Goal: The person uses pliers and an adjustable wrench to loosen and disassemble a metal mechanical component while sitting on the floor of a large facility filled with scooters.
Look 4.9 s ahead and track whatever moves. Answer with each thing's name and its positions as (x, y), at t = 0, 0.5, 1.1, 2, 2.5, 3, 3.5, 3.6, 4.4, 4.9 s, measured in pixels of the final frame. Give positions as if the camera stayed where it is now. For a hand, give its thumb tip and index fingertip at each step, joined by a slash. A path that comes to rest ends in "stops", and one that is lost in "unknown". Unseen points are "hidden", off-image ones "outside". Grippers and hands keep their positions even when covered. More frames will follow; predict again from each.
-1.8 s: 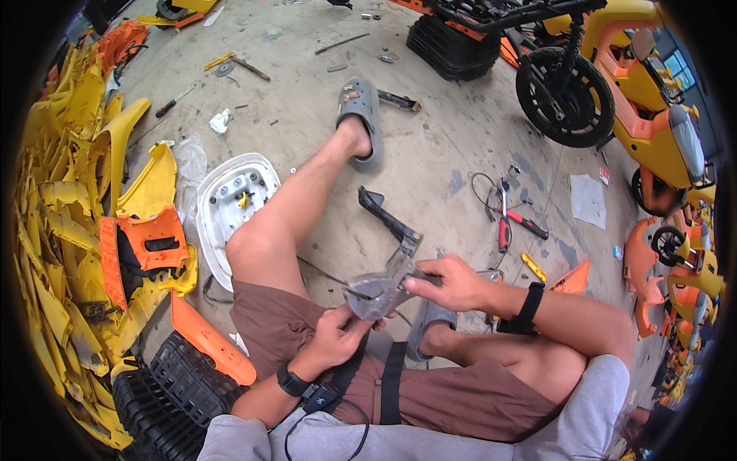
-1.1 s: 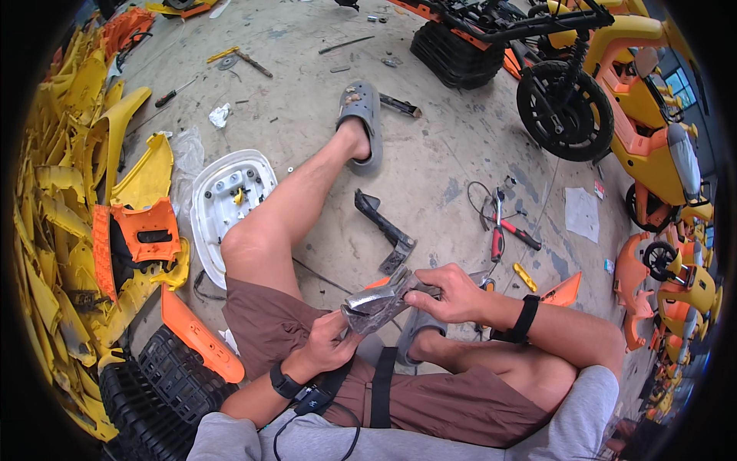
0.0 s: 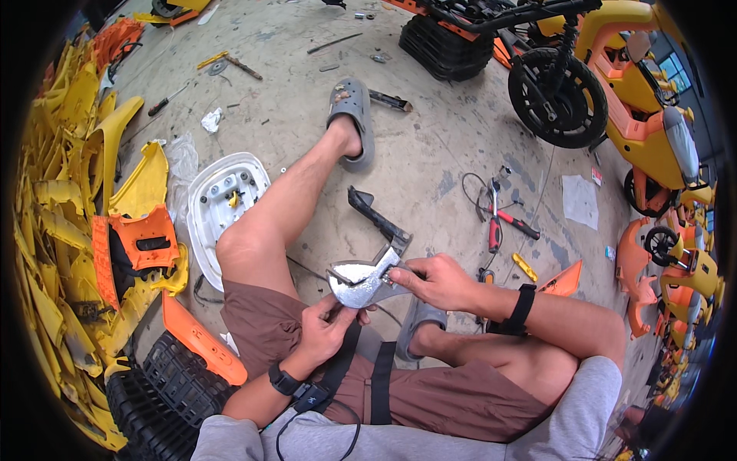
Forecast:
large silver adjustable wrench: (380, 280) (380, 275) (398, 286) (402, 296) stops
left hand: (355, 305)/(364, 298) (355, 303)/(362, 294) (346, 316)/(346, 288) (375, 320)/(386, 292) (372, 317)/(382, 289) (372, 320)/(382, 286) stops
right hand: (391, 274)/(407, 287) (389, 272)/(399, 286) (403, 301)/(435, 281) (410, 311)/(439, 290) (407, 306)/(432, 290) (408, 303)/(431, 290) stops

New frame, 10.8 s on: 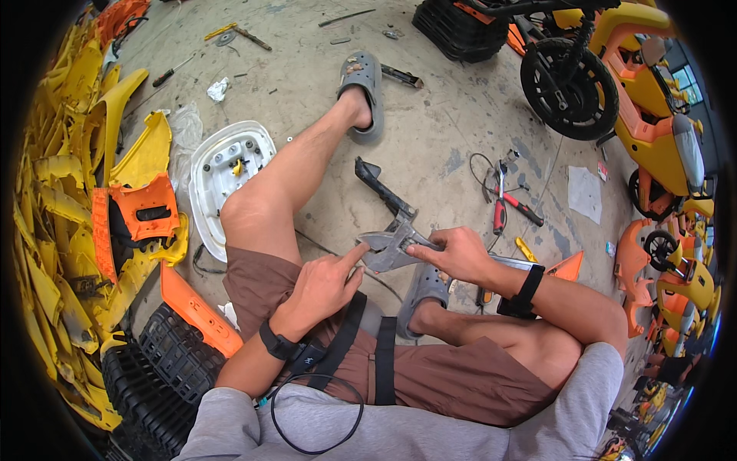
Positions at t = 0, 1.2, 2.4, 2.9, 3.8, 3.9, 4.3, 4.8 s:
large silver adjustable wrench: (400, 247) (405, 248) (422, 236) (418, 233) (417, 247) (417, 247) (416, 250) (410, 243)
left hand: (363, 271)/(366, 245) (358, 295)/(365, 253) (395, 249)/(397, 239) (392, 246)/(395, 240) (401, 262)/(395, 259) (400, 262)/(395, 260) (401, 264)/(394, 262) (395, 261)/(388, 249)
right hand: (411, 251)/(438, 258) (410, 247)/(441, 251) (433, 241)/(445, 255) (428, 234)/(446, 254) (422, 243)/(445, 266) (422, 242)/(444, 265) (426, 245)/(444, 268) (418, 242)/(440, 260)

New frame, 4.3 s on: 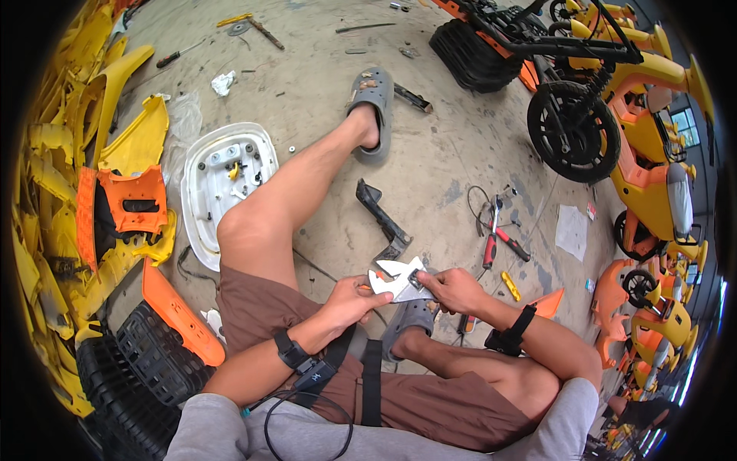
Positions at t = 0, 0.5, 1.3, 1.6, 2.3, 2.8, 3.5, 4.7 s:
large silver adjustable wrench: (409, 280) (404, 272) (404, 273) (400, 271) (460, 254) (426, 276) (414, 286) (415, 284)
black metal kickstand with bracket: (381, 216) (381, 216) (381, 216) (381, 216) (385, 220) (372, 227) (376, 243) (379, 251)
left hand: (394, 294)/(386, 289) (388, 290)/(380, 276) (383, 288)/(375, 274) (381, 288)/(375, 276) (378, 239)/(382, 213) (363, 218)/(364, 215) (375, 269)/(365, 250) (362, 264)/(362, 249)
right hand: (419, 276)/(433, 298) (413, 273)/(430, 291) (404, 276)/(426, 288) (399, 270)/(427, 290) (458, 266)/(477, 274) (418, 286)/(432, 282) (420, 292)/(424, 297) (419, 288)/(420, 298)

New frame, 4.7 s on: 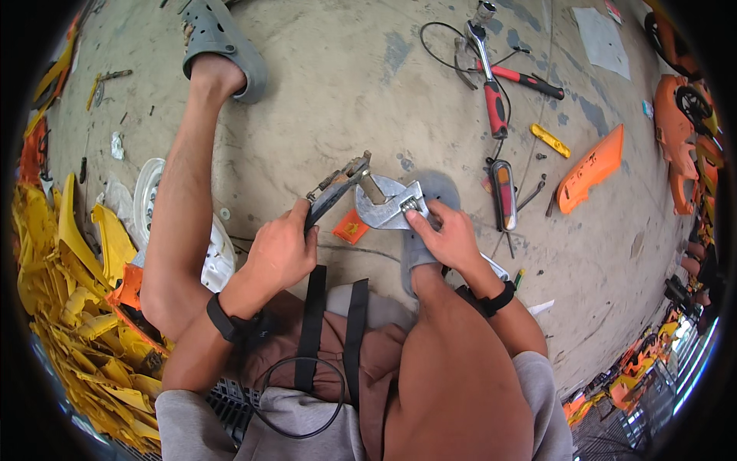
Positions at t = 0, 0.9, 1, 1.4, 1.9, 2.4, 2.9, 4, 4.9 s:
large silver adjustable wrench: (405, 206) (409, 208) (410, 209) (409, 209) (411, 211) (412, 209) (417, 203) (420, 212) (421, 216)
black metal kickstand with bracket: (328, 198) (326, 201) (325, 202) (325, 202) (326, 201) (327, 200) (329, 198) (335, 202) (343, 204)
right hand: (410, 214)/(424, 218) (411, 208)/(428, 228) (410, 208)/(430, 229) (414, 208)/(429, 230) (415, 209)/(430, 229) (414, 209)/(432, 229) (413, 213)/(425, 218) (425, 207)/(433, 229) (422, 211)/(433, 230)

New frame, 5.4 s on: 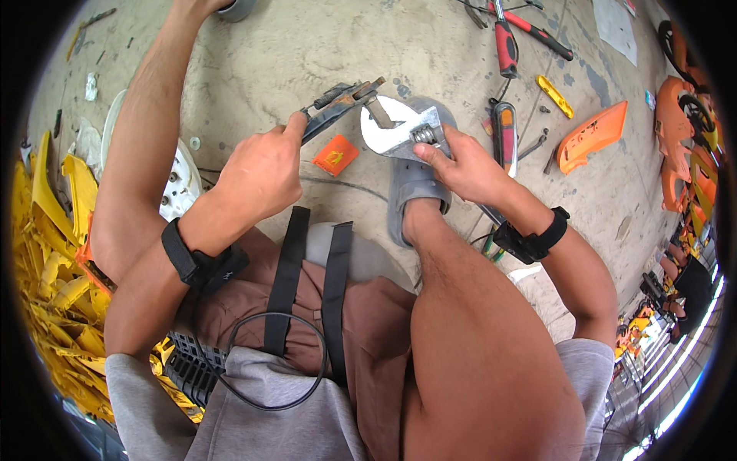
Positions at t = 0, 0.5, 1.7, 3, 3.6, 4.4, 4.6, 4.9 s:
large silver adjustable wrench: (418, 136) (418, 126) (445, 147) (456, 129) (430, 49) (448, 87) (438, 76) (464, 115)
black metal kickstand with bracket: (327, 114) (319, 110) (343, 128) (358, 123) (328, 67) (327, 54) (349, 88) (341, 74)
left hand: (283, 156)/(290, 132) (279, 152)/(283, 127) (308, 187)/(311, 157) (331, 175)/(329, 152) (325, 105)/(317, 119) (304, 123)/(297, 102) (319, 151)/(316, 120) (317, 144)/(311, 115)
right hand: (417, 148)/(435, 148) (417, 139)/(446, 141) (432, 172)/(454, 181) (438, 151)/(481, 152) (465, 62)/(465, 54) (439, 119)/(453, 90) (433, 113)/(449, 82) (452, 145)/(475, 116)

